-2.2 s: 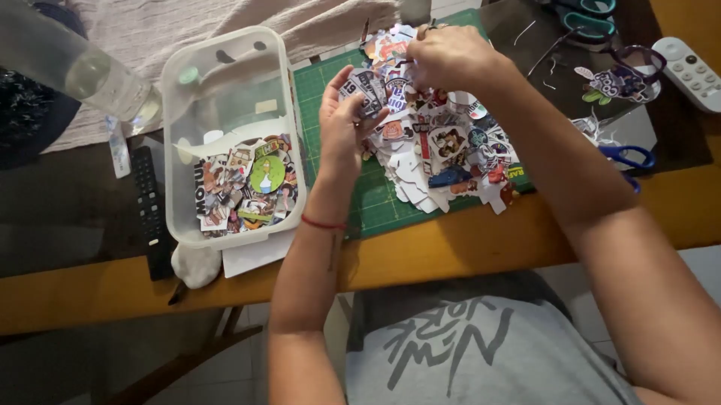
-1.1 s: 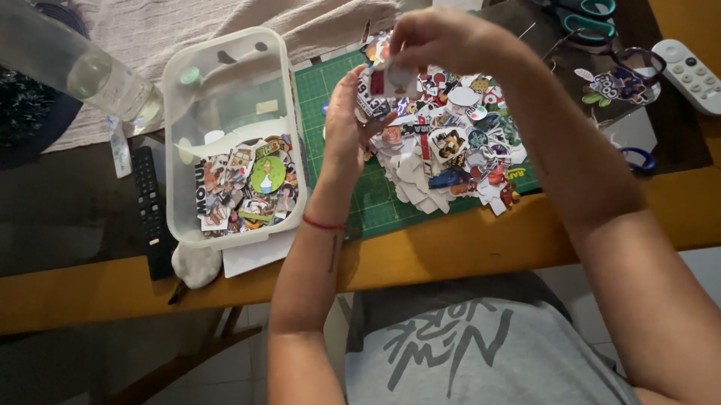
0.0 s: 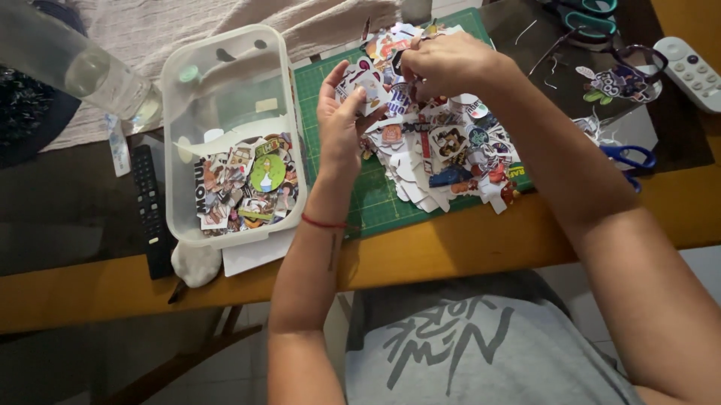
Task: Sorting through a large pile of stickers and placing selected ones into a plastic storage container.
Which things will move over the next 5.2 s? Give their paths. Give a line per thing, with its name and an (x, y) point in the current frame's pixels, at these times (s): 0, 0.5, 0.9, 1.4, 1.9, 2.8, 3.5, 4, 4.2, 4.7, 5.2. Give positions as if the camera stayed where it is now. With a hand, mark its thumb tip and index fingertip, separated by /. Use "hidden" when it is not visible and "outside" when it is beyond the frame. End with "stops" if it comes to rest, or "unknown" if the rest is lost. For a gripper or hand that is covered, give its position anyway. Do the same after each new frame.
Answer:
stack of assorted stickers: (364, 90) (363, 89) (374, 92) (368, 89) (371, 89) (361, 84) (303, 140) (244, 170) (262, 179) stops
man's portrait sticker: hidden hidden hidden hidden hidden hidden (324, 114) (328, 100) (327, 103) (339, 81) (363, 31)
left hand: (363, 92)/(349, 66) (360, 94)/(351, 67) (378, 92)/(365, 67) (371, 95)/(358, 67) (375, 94)/(360, 67) (363, 96)/(354, 48) (296, 155)/(306, 117) (248, 180)/(239, 133) (237, 166)/(231, 136) (208, 177)/(209, 139) (338, 126)/(324, 81)
right hand: (419, 97)/(412, 78) (411, 51)/(405, 44) (391, 57)/(371, 53) (395, 49)/(370, 39) (392, 37)/(370, 31) (377, 58)/(376, 48) (335, 118)/(339, 112) (348, 96)/(349, 89) (347, 98)/(348, 89) (360, 79)/(359, 75) (387, 31)/(394, 34)

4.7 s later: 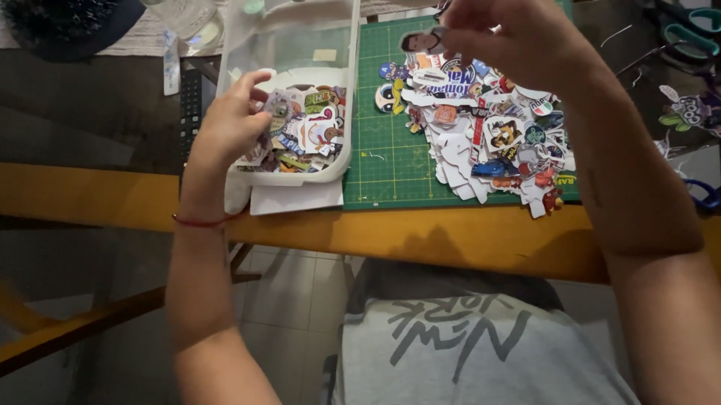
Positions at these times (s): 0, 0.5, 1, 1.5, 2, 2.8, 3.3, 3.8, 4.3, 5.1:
man's portrait sticker: (424, 43) outside (425, 32) (381, 28) (389, 33) (398, 36) (307, 85) (296, 106) (382, 56) hidden
round black sticker with orange figure: hidden (459, 69) (459, 69) (459, 69) (459, 69) (462, 56) (358, 39) (337, 51) (459, 36) (433, 57)
black octagonal sticker with white text: hidden (483, 43) hidden hidden hidden hidden hidden hidden hidden (469, 48)
left hand: (263, 116)/(271, 77) (421, 86)/(418, 35) (426, 39)/(444, 20) (395, 39)/(403, 19) (398, 38)/(409, 27) (405, 42)/(418, 36) (311, 87)/(322, 80) (297, 105)/(302, 94) (389, 61)/(402, 34) (427, 70)/(433, 73)
right hand: (447, 45)/(447, 40) outside/(499, 2) (446, 49)/(446, 51) (472, 42)/(469, 36) (456, 62)/(457, 49) (461, 52)/(468, 45) (346, 30)/(347, 20) (318, 37)/(316, 44) (447, 23)/(449, 30) (470, 50)/(478, 31)

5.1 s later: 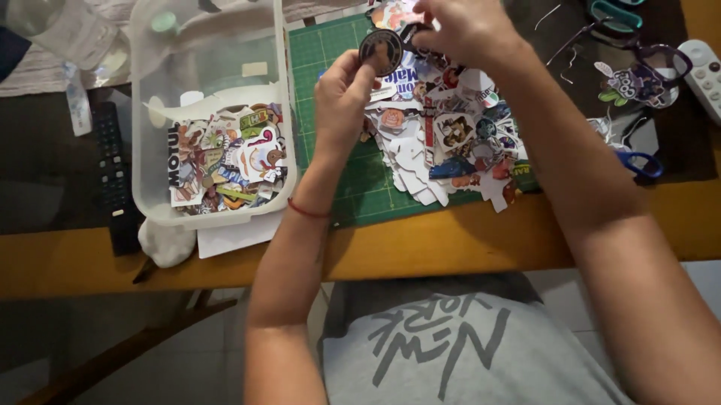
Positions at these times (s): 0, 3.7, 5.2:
round black sticker with orange figure: (381, 53) (388, 51) (372, 71)
black octagonal sticker with white text: (416, 36) hidden (638, 59)
left hand: (377, 65)/(384, 68) (377, 63)/(388, 65) (356, 70)/(354, 40)
right hand: (417, 38)/(422, 18) (544, 12)/outside (415, 55)/(417, 39)

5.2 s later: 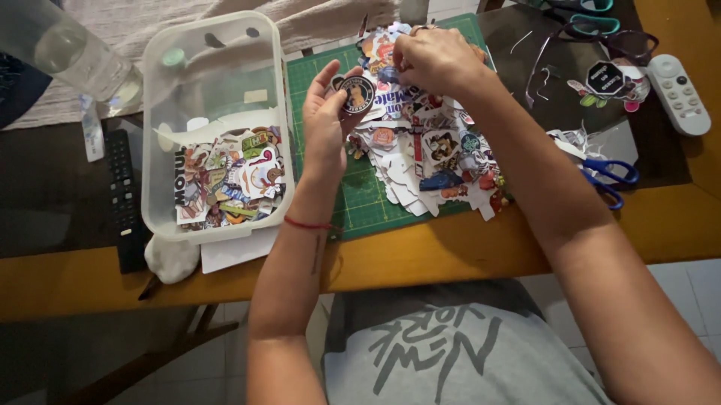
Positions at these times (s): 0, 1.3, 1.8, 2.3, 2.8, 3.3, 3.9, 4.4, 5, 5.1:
round black sticker with orange figure: (356, 94) (346, 79) (318, 70) (337, 69) (342, 68) (335, 67) (342, 67) (341, 62) (323, 64) (323, 65)
dark navy sticker: hidden hidden (384, 86) (350, 76) (337, 75) (326, 68) (323, 63) hidden hidden hidden
white sticker with blue lettering: (390, 101) (390, 101) (390, 101) (390, 101) (390, 101) (379, 89) (368, 52) (352, 70) (323, 89) (321, 90)
left hand: (343, 94)/(340, 68) (347, 83)/(348, 67) (318, 77)/(316, 59) (333, 86)/(339, 64) (341, 81)/(345, 64) (333, 77)/(336, 61) (334, 80)/(344, 70) (336, 73)/(353, 67) (323, 77)/(300, 67) (322, 78)/(301, 68)
right hand: (399, 79)/(400, 65) (383, 91)/(387, 80) (391, 85)/(381, 75) (366, 58)/(365, 57) (361, 59)/(364, 44) (375, 85)/(377, 78) (370, 49)/(370, 62) (363, 70)/(362, 63) (370, 119)/(367, 95) (369, 114)/(353, 92)

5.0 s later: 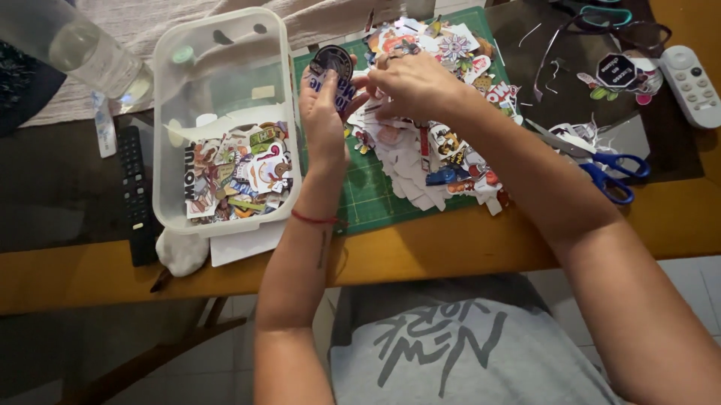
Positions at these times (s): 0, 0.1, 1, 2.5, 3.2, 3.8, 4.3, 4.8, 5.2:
white sticker with blue lettering: (331, 89) (329, 90) (340, 88) (330, 88) (331, 89) (331, 90) (344, 102) (340, 98) hidden
round white sticker with orange center: hidden hidden hidden hidden hidden (365, 48) (340, 65) (336, 71) (335, 70)
left hand: (331, 78)/(308, 68) (330, 78)/(309, 68) (339, 75)/(341, 58) (344, 73)/(347, 59) (336, 72)/(342, 57) (345, 77)/(352, 75) (330, 76)/(341, 68) (329, 76)/(318, 69) (328, 74)/(328, 59)
right hand: (378, 119)/(374, 95) (377, 114)/(361, 92) (367, 63)/(374, 78) (352, 89)/(361, 93) (360, 81)/(376, 91) (379, 34)/(383, 43) (346, 68)/(354, 74) (353, 62)/(358, 54) (372, 105)/(379, 96)

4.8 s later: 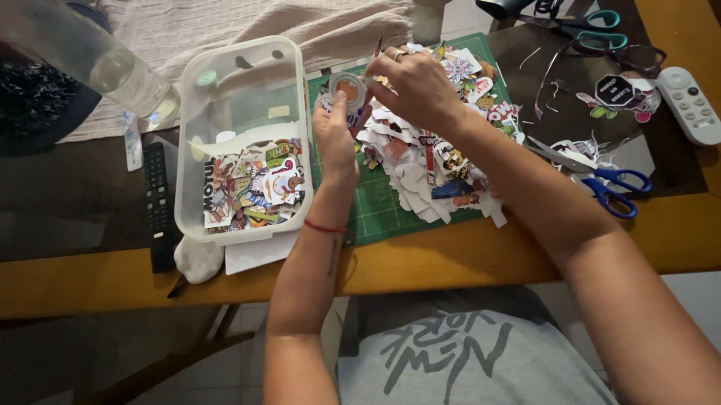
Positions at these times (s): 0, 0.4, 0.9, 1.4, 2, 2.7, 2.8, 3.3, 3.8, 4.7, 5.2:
round white sticker with orange center: (347, 90) (346, 89) (352, 89) (352, 87) (354, 88) (358, 86) (360, 87) (356, 89) (361, 92) stops
left hand: (340, 94)/(330, 88) (339, 92)/(340, 79) (343, 92)/(329, 82) (344, 91)/(337, 80) (347, 92)/(352, 82) (357, 93)/(366, 87) (359, 94)/(369, 88) (355, 91)/(362, 86) (364, 93)/(372, 88) (369, 95)/(375, 87) (370, 98)/(374, 90)
right hand: (363, 82)/(367, 75) (380, 122)/(387, 114) (385, 113)/(389, 113) (400, 110)/(409, 108) (394, 115)/(401, 103) (377, 92)/(384, 93) (372, 98)/(381, 99) (395, 126)/(402, 103) (407, 119)/(394, 104) (380, 79)/(380, 74) (384, 83)/(388, 71)

